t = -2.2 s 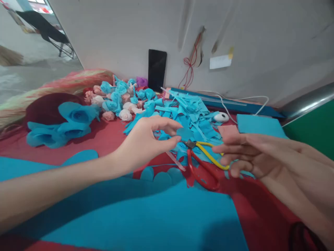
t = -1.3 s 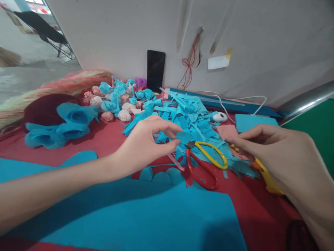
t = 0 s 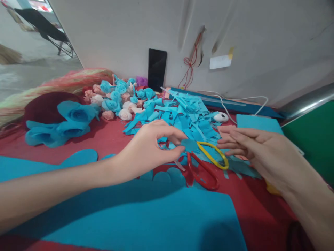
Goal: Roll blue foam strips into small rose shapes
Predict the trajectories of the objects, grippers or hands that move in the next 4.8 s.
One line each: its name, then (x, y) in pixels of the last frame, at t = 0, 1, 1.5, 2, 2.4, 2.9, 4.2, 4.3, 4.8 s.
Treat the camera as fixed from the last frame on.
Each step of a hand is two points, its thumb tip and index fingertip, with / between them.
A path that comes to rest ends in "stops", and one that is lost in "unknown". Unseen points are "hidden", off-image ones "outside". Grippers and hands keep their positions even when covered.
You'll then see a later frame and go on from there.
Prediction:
right hand: (225, 130)/(220, 131) (218, 146)/(218, 134) (216, 147)/(218, 137) (221, 145)/(223, 142) (226, 141)/(225, 143) (218, 145)/(219, 144) (224, 140)/(226, 142) (225, 138)/(222, 133) (224, 137)/(224, 141)

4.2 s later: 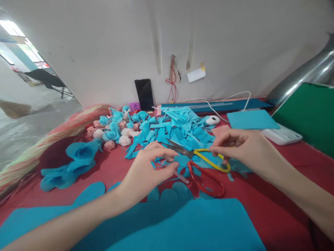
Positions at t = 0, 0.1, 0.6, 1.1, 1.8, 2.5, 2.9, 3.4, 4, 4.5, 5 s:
small blue foam petal piece: (182, 160) (182, 161) (181, 160) (182, 161) (182, 161) (181, 161) (181, 160) (183, 162) (186, 168) (188, 155) (187, 163)
left hand: (176, 163)/(178, 161) (176, 163)/(178, 160) (175, 163)/(178, 160) (177, 165)/(179, 161) (176, 164)/(178, 160) (176, 164)/(178, 161) (175, 164)/(178, 160) (177, 166)/(181, 160) (179, 168)/(187, 163) (175, 164)/(180, 148) (185, 177)/(187, 173)
right hand: (208, 148)/(213, 148) (209, 146)/(208, 141) (208, 145)/(211, 147) (222, 156)/(226, 165) (236, 165)/(226, 172) (234, 151)/(221, 153) (219, 145)/(212, 150) (208, 155)/(198, 155) (196, 176)/(194, 191) (199, 174)/(193, 180) (194, 185)/(187, 185)

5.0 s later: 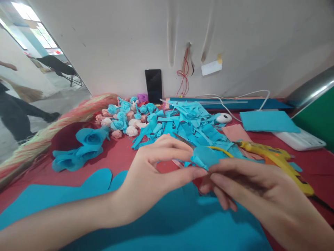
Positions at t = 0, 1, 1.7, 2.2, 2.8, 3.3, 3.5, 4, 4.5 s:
small blue foam petal piece: (206, 158) (207, 165) (205, 164) (206, 165) (206, 167) (203, 167) (202, 166) (203, 168) (202, 169)
left hand: (204, 171)/(206, 167) (204, 177)/(201, 170) (206, 177)/(212, 187) (206, 178)/(215, 185) (205, 177)/(214, 186) (206, 175)/(212, 180) (205, 175)/(204, 185) (207, 176)/(207, 180) (208, 180)/(207, 185)
right hand: (212, 181)/(207, 181) (202, 188)/(199, 200) (201, 189)/(197, 194) (199, 187)/(197, 192) (203, 189)/(200, 204) (201, 190)/(198, 202) (198, 176)/(195, 180) (203, 188)/(203, 179) (192, 173)/(191, 177)

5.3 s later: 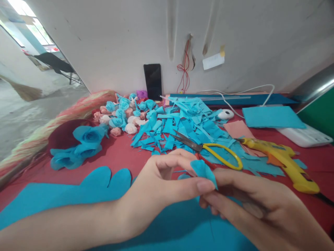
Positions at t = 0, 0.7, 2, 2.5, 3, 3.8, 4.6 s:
small blue foam petal piece: (204, 172) (203, 175) (213, 179) (213, 177) (209, 174) (204, 171) (203, 170)
left hand: (214, 186)/(211, 187) (213, 193)/(206, 186) (218, 191)/(225, 189) (212, 186)/(225, 201) (212, 184)/(219, 195) (214, 186)/(213, 190) (215, 189)/(210, 182)
right hand: (201, 190)/(195, 191) (186, 170)/(187, 181) (198, 186)/(202, 204) (197, 195)/(207, 216) (200, 191)/(203, 210) (208, 197)/(198, 207) (208, 189)/(203, 202)

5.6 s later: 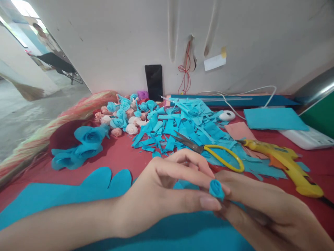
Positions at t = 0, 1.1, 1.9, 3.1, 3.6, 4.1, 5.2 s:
small blue foam petal piece: (217, 190) (211, 173) (209, 176) (190, 149) (188, 144) (196, 154) (205, 169)
left hand: (222, 213)/(235, 199) (211, 187)/(211, 193) (213, 192)/(212, 192) (195, 156)/(192, 155) (192, 153)/(191, 155) (201, 163)/(198, 168) (204, 177)/(206, 200)
right hand: (206, 194)/(208, 216) (206, 181)/(201, 203) (207, 190)/(218, 220) (231, 146)/(227, 151) (298, 162)/(299, 158) (296, 148)/(305, 156) (203, 189)/(205, 215)

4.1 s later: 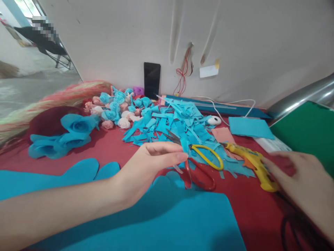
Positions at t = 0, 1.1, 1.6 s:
small blue foam petal piece: (185, 146) (191, 159) (191, 160)
left hand: (188, 154)/(185, 158) (189, 166)/(190, 184) (188, 165)/(187, 183)
right hand: (262, 150)/(268, 158) (188, 176)/(187, 197) (183, 175)/(186, 199)

